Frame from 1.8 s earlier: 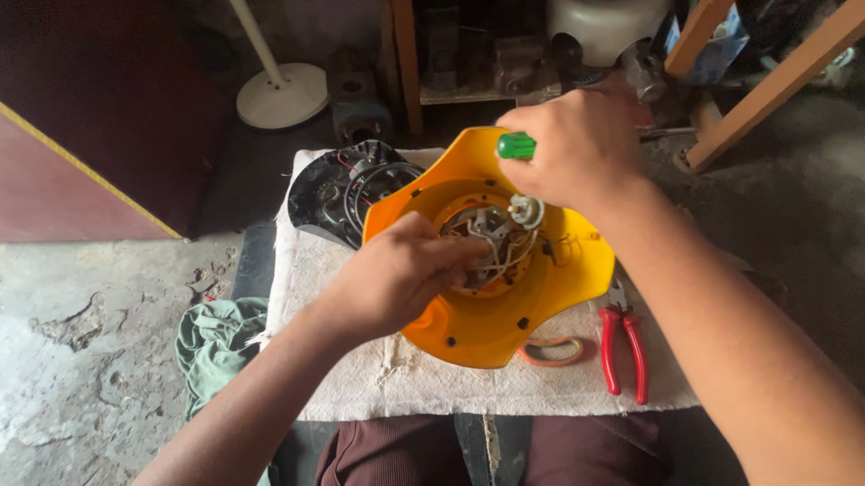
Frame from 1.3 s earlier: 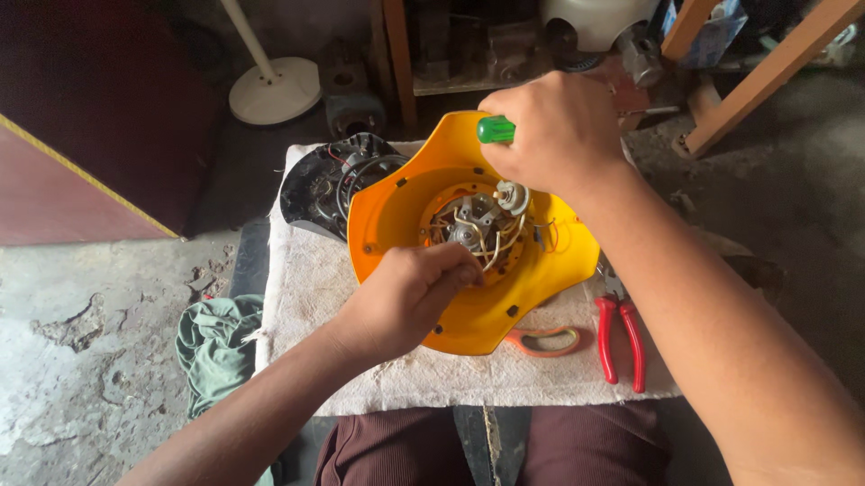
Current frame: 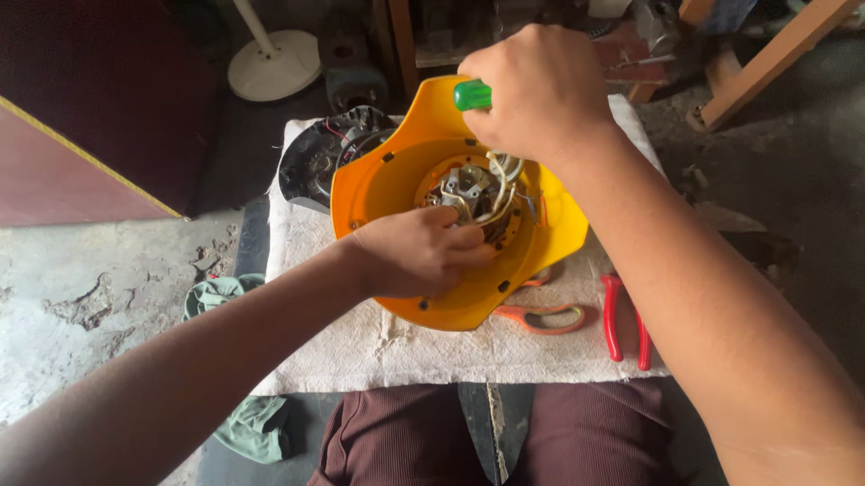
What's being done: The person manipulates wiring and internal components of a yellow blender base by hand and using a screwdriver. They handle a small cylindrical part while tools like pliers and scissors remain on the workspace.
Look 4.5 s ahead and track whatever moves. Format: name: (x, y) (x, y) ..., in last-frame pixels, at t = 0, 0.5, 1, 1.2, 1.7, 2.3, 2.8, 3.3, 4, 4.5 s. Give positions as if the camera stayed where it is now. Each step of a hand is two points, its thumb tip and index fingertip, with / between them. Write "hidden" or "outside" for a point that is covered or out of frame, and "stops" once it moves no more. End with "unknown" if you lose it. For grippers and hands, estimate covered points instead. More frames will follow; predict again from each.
yellow blender base: (459, 203) (457, 198) (466, 189) (467, 188) (464, 188) (464, 189) (469, 196) (474, 191) (480, 186) (487, 172)
green-handled screwdriver: (484, 94) (477, 91) (499, 85) (498, 84) (493, 85) (493, 85) (494, 89) (500, 86) (517, 74) (696, 130)
left hand: (439, 276)/(422, 273) (477, 270)/(478, 263) (479, 256)/(474, 252) (479, 255)/(472, 251) (479, 256)/(474, 250) (474, 257)/(466, 253) (479, 266)/(476, 257) (511, 256)/(530, 235) (423, 164)/(412, 111) (395, 161)/(415, 114)
right hand: (475, 98)/(468, 83) (474, 99)/(474, 88) (489, 90)/(484, 71) (491, 92)/(482, 70) (487, 90)/(479, 68) (486, 88)/(480, 71) (484, 98)/(475, 75) (496, 93)/(487, 77) (504, 79)/(497, 61) (698, 109)/(656, 108)

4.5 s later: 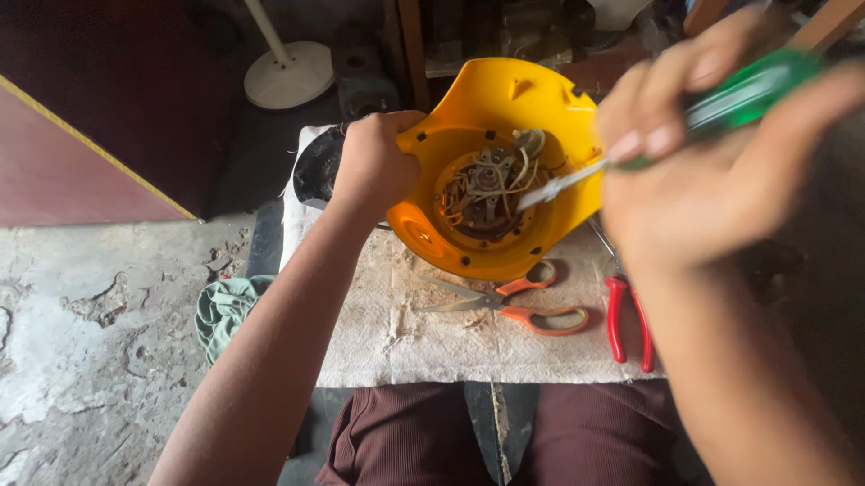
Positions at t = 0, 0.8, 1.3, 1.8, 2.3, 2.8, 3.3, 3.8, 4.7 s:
yellow blender base: (495, 170) (505, 175) (504, 172) (505, 180) (505, 177) (506, 168) (509, 173) stops
green-handled screwdriver: (689, 124) (559, 210) (547, 205) (548, 228) (550, 225) (533, 206) (526, 196) (509, 189) (500, 188)
right hand: (691, 104)/(654, 105) (569, 227)/(546, 223) (563, 220)/(538, 210) (539, 257)/(534, 248) (539, 255)/(529, 242) (510, 220)/(511, 164) (502, 209)/(513, 176) (488, 218)/(484, 178) (475, 188)/(495, 160)

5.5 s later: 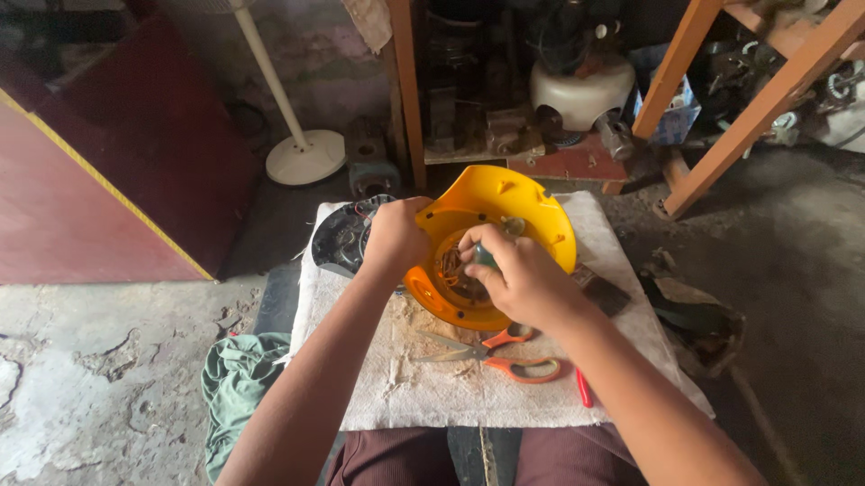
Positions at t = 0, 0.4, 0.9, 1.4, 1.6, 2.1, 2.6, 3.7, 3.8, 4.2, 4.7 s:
green-handled screwdriver: (481, 257) (488, 253) (481, 248) (483, 261) (486, 252) (480, 257) (472, 260) (486, 274) (482, 269) hidden hidden
right hand: (469, 266)/(469, 244) (478, 265)/(475, 240) (466, 260)/(466, 237) (472, 270)/(471, 247) (465, 262)/(479, 237) (471, 269)/(470, 242) (466, 266)/(463, 252) (524, 226)/(501, 256) (509, 219)/(491, 250) (458, 250)/(475, 279) (452, 283)/(481, 301)

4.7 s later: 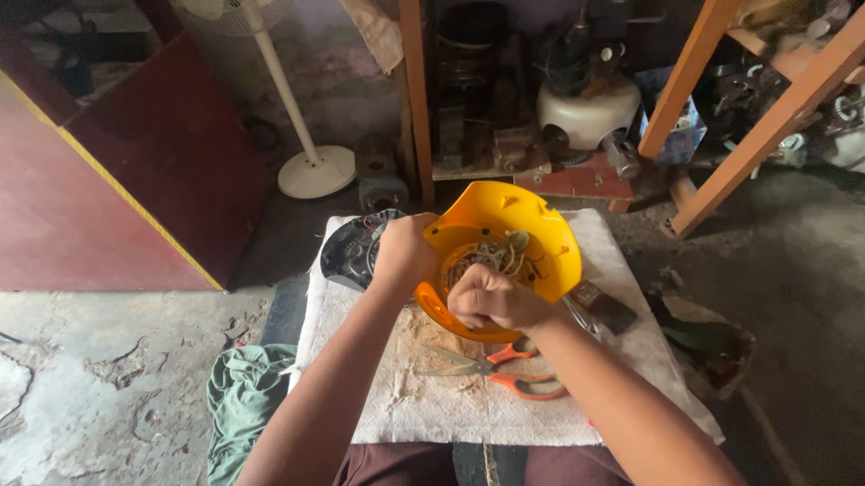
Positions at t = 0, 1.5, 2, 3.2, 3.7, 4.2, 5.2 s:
yellow blender base: (493, 258) (489, 258) (481, 264) (460, 262) (466, 257) (465, 255) (472, 252)
green-handled screwdriver: hidden (495, 240) (482, 237) (487, 218) (489, 223) (486, 234) (481, 254)
left hand: (434, 243)/(439, 217) (430, 238)/(433, 217) (471, 244)/(467, 230) (491, 250)/(479, 234) (494, 250)/(485, 238) (486, 250)/(482, 234) (480, 243)/(476, 166)
right hand: (461, 300)/(489, 318) (483, 253)/(474, 250) (476, 230)/(463, 222) (472, 221)/(473, 204) (491, 159)/(489, 186) (492, 147)/(496, 188) (483, 175)/(487, 212)

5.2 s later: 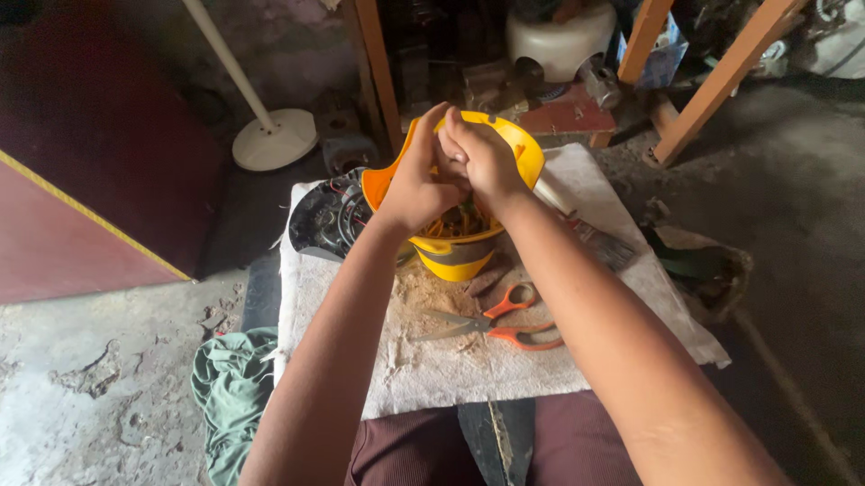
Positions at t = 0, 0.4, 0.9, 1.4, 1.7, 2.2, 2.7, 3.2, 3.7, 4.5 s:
green-handled screwdriver: (465, 203) (465, 199) (466, 193) (463, 191) (466, 191) (468, 194) (470, 196) (464, 195) (460, 202) (453, 215)
left hand: (463, 191)/(448, 101) (480, 204)/(447, 149) (478, 212)/(444, 154) (474, 207)/(448, 162) (476, 208)/(438, 165) (470, 207)/(449, 160) (474, 213)/(445, 163) (470, 212)/(448, 159) (467, 212)/(448, 160) (387, 158)/(385, 144)
right hand: (457, 107)/(466, 153) (457, 108)/(465, 152) (441, 109)/(471, 146) (435, 110)/(458, 144) (452, 100)/(481, 142) (448, 100)/(465, 146) (453, 101)/(476, 150) (427, 118)/(456, 150) (444, 107)/(464, 147) (422, 131)/(449, 172)

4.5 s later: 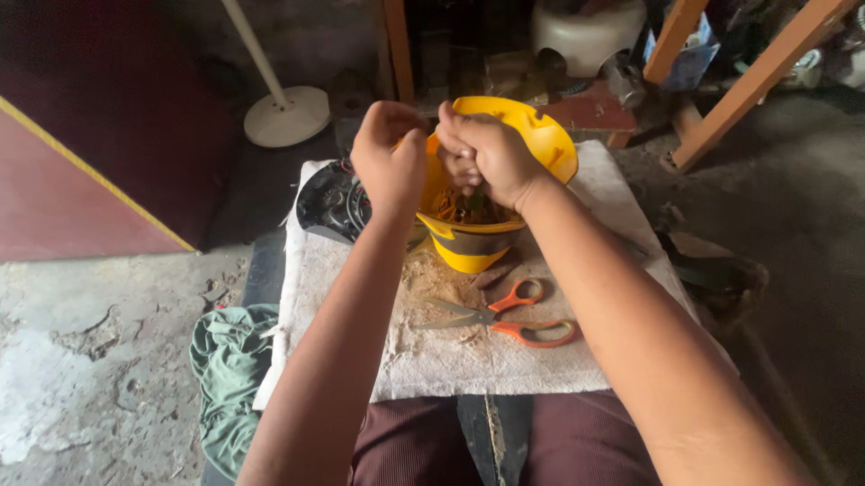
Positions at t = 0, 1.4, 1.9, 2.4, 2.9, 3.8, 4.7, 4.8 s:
yellow blender base: (482, 193) (481, 188) (479, 187) (480, 189) (481, 186) (463, 175) (497, 202) (494, 202)
green-handled screwdriver: (476, 200) (462, 185) (482, 170) (496, 159) (601, 214) (565, 233) stops
left hand: (411, 134)/(410, 119) (431, 173)/(425, 184) (431, 179)/(423, 184) (434, 181)/(425, 188) (439, 178)/(429, 185) (486, 148)/(457, 133) (465, 246)/(468, 239) (467, 248)/(481, 243)
right hand: (452, 107)/(476, 154) (433, 123)/(465, 157) (451, 104)/(461, 144) (525, 43)/(515, 95) (656, 187)/(657, 203) (516, 231)/(514, 226) (507, 188)/(504, 112) (505, 197)/(501, 121)

